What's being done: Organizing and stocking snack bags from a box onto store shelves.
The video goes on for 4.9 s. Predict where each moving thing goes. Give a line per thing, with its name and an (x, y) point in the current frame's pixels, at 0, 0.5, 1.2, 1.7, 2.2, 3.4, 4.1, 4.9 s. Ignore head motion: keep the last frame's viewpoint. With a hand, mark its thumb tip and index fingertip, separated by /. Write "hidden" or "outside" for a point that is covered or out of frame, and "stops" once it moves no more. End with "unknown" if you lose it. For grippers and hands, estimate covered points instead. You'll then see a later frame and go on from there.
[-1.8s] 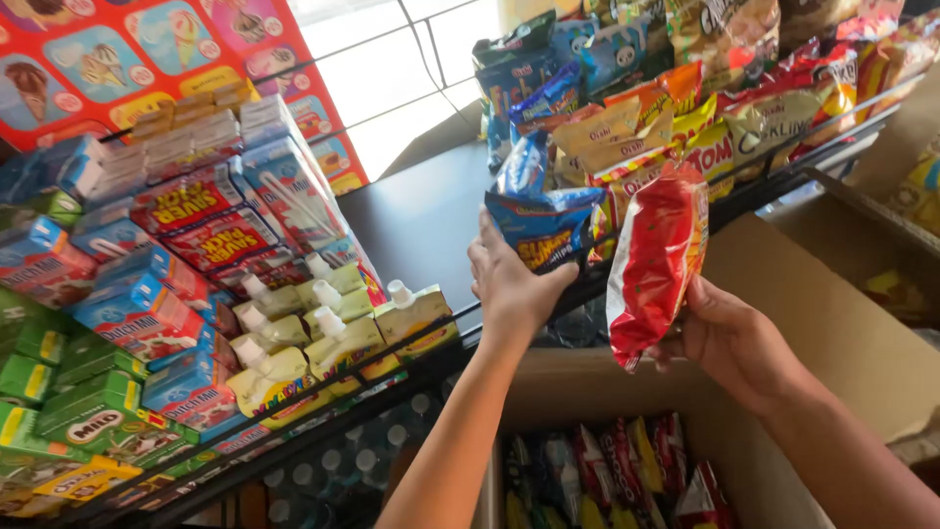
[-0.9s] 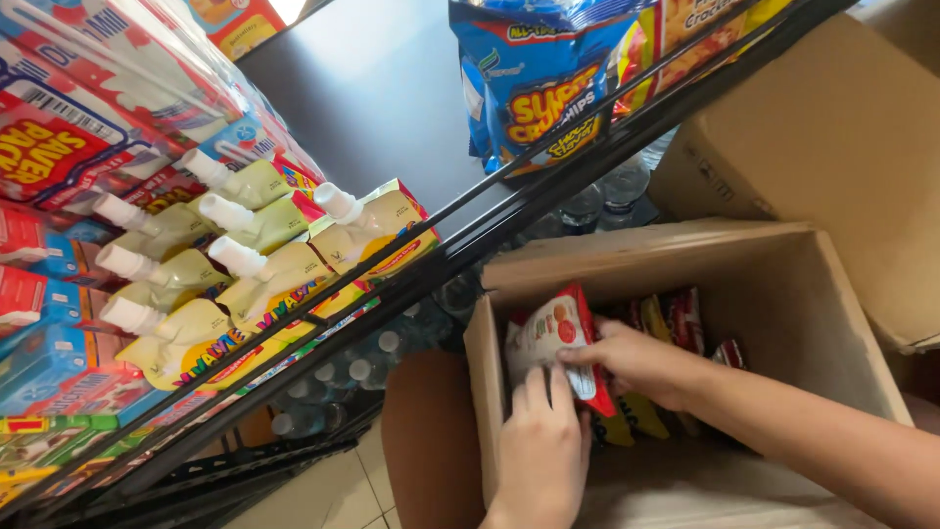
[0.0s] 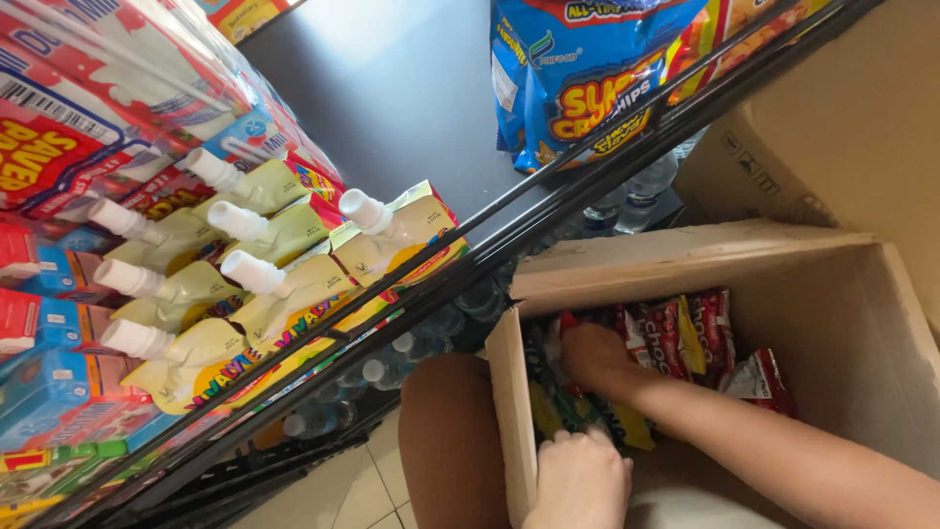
red and white snack bag: (560, 335) (584, 320) stops
blue Super Crunch chips bag: (590, 81) (590, 81) (594, 60) (739, 344) (619, 389) (541, 311) (540, 337) (540, 337)
blue Super Crunch chips bag: (526, 100) (526, 100) (526, 100) (526, 100) (526, 100) (526, 100) (526, 100) (570, 93)
left hand: (629, 467)/(591, 453) (629, 427)/(617, 402) (620, 439)/(613, 428) (606, 410)/(558, 368) (587, 418)/(561, 372) unknown
right hand: (572, 357)/(577, 356) (567, 305)/(622, 298) (562, 91)/(625, 17) (906, 491)/(861, 452) (689, 390)/(675, 322) (523, 342)/(554, 272) (627, 264)/(623, 240) (589, 106)/outside

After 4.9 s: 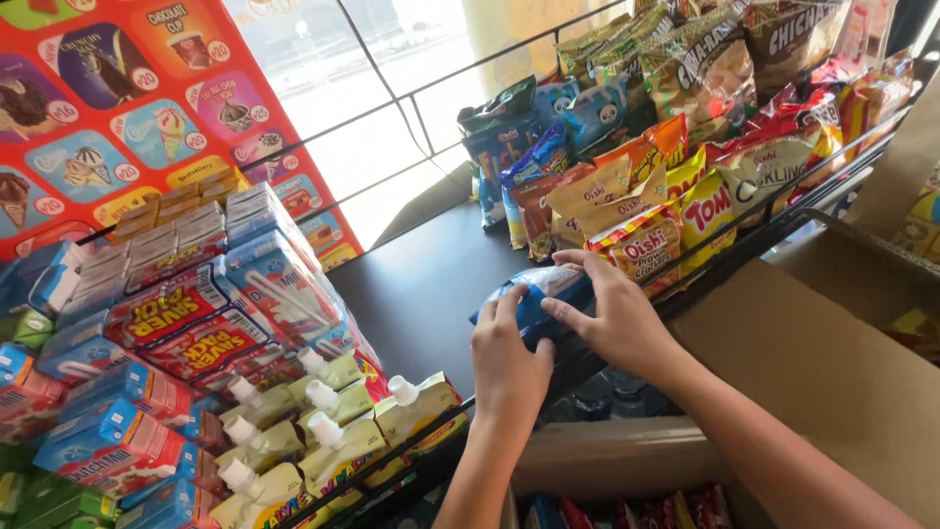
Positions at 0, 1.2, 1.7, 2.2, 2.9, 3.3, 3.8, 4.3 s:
blue Super Crunch chips bag: (538, 300) outside outside (713, 518) outside outside outside outside
left hand: (546, 338)/(520, 287) (704, 500)/(693, 528) (678, 490)/outside (668, 478)/(669, 521) (604, 477)/(589, 490) (602, 480)/(596, 490) (597, 473)/(589, 486) (597, 464)/(583, 476)
right hand: (547, 307)/(562, 256) outside/(751, 527) outside/(736, 526) (714, 517)/(726, 467) outside/(593, 528) outside outside outside

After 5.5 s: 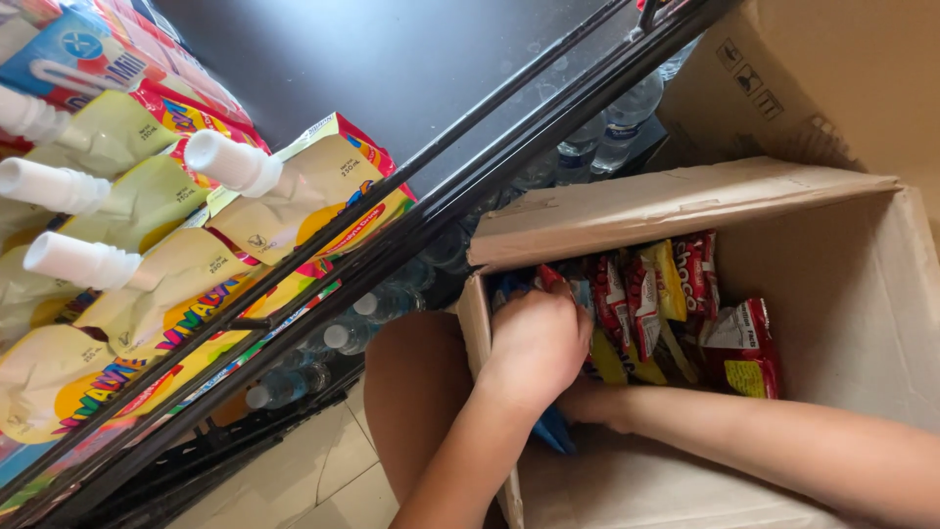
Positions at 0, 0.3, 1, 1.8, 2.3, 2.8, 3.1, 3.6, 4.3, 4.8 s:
blue Super Crunch chips bag: (552, 428) (544, 441) outside stops
Oishi Prawn Crackers bag with red and yellow stripes: outside outside outside outside outside (744, 389) (753, 447) (744, 415) (677, 418) (677, 418)
left hand: (582, 313)/(562, 314) (581, 312)/(562, 315) (697, 241)/(709, 216) unknown
right hand: (540, 394)/(538, 389) (536, 413)/(531, 406) (626, 381)/(598, 375) outside outside (846, 347)/(782, 319) (723, 376)/(689, 379) (740, 404)/(729, 374) (627, 365)/(656, 351) (622, 322)/(625, 288)

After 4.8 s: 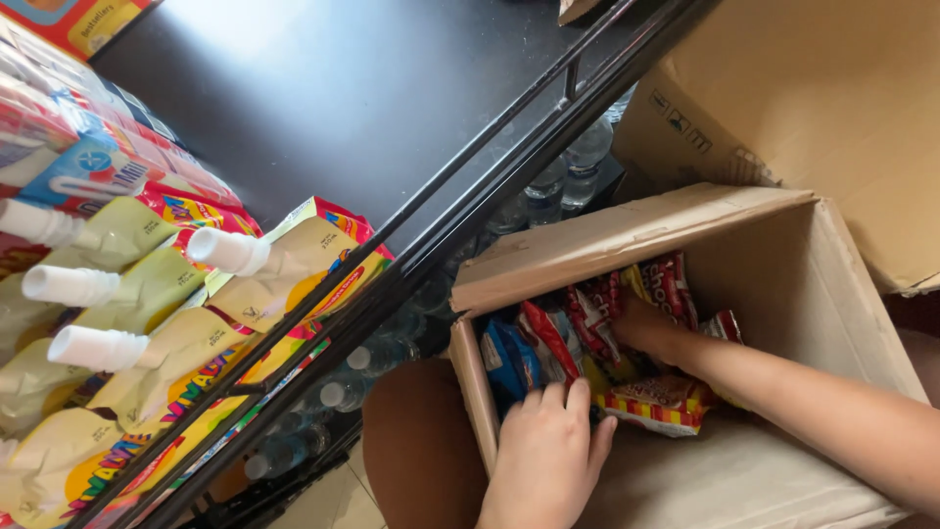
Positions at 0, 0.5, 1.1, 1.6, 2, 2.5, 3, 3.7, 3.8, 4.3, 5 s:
Oishi Prawn Crackers bag with red and yellow stripes: (656, 404) (656, 404) (656, 404) (656, 404) (656, 404) (656, 404) (605, 397) (598, 436) stops
left hand: (612, 420)/(581, 393) (609, 432)/(576, 399) (606, 427)/(573, 396) (604, 426)/(572, 398) (604, 423)/(572, 398) (604, 425)/(572, 401) (586, 382)/(581, 365) (582, 378)/(583, 369) stops
right hand: (605, 326)/(604, 293) (644, 304)/(634, 282) (637, 290)/(634, 283) (619, 310)/(633, 285) (628, 293)/(633, 274) (598, 332)/(591, 315) (627, 419)/(627, 389) (561, 396)/(555, 390) (562, 393)/(556, 388) (563, 408)/(565, 406) (564, 380)/(555, 386)

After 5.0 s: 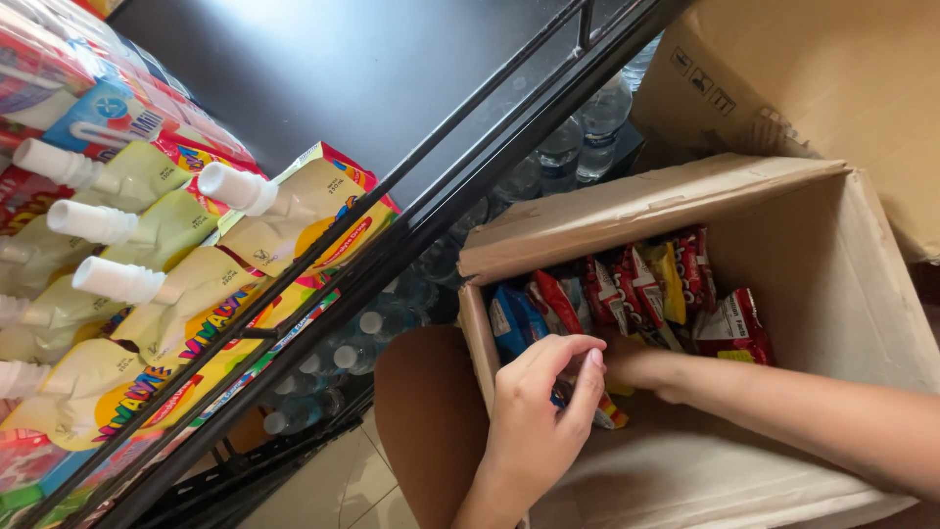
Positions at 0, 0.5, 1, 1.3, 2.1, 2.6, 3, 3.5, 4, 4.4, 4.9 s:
Oishi Prawn Crackers bag with red and yellow stripes: (604, 408) (605, 408) (610, 411) (637, 410) stops
tan Oishi Potato Fries bag: hidden hidden hidden outside outside outside outside outside (798, 55) (790, 97) (799, 146)
left hand: (597, 357)/(599, 346) (597, 360)/(597, 348) (593, 353)/(592, 341) (600, 364)/(601, 352) outside outside outside outside outside outside outside
right hand: (575, 360)/(565, 366) (569, 369)/(561, 374) (599, 420)/(580, 399) (621, 391)/(618, 355) outside outside outside (768, 155)/(734, 119) (797, 246)/(792, 171) (810, 286)/(793, 202) (841, 280)/(827, 249)

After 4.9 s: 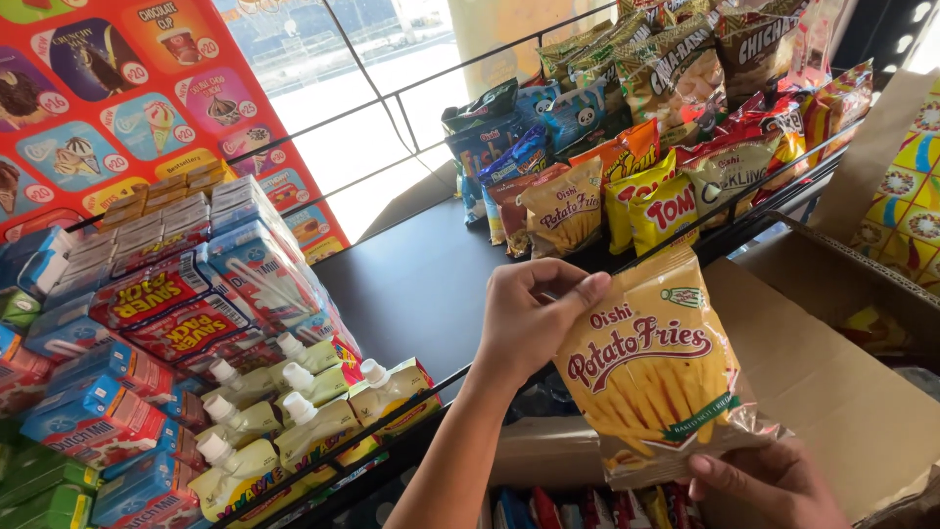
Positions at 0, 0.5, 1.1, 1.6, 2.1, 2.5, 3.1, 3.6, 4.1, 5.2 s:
Oishi Prawn Crackers bag with red and yellow stripes: (560, 500) (560, 500) (560, 500) (560, 500) (560, 500) (560, 500) (560, 500) (560, 500) (548, 482) (534, 463)
tan Oishi Potato Fries bag: (654, 367) (641, 380) (680, 470) outside outside outside outside outside outside outside
left hand: (606, 281)/(597, 288) (598, 301)/(594, 312) (679, 505)/(667, 497) (609, 515)/(612, 518) (627, 527)/(662, 510) (608, 521)/(653, 496) (592, 525)/(588, 526) (589, 510)/(583, 507) outside outside
right hand: (707, 458)/(702, 438) (711, 465)/(698, 462) (682, 450)/(656, 472) (675, 518)/(646, 484) (665, 528)/(660, 523) outside outside/(623, 528) (601, 520)/(607, 521) outside outside

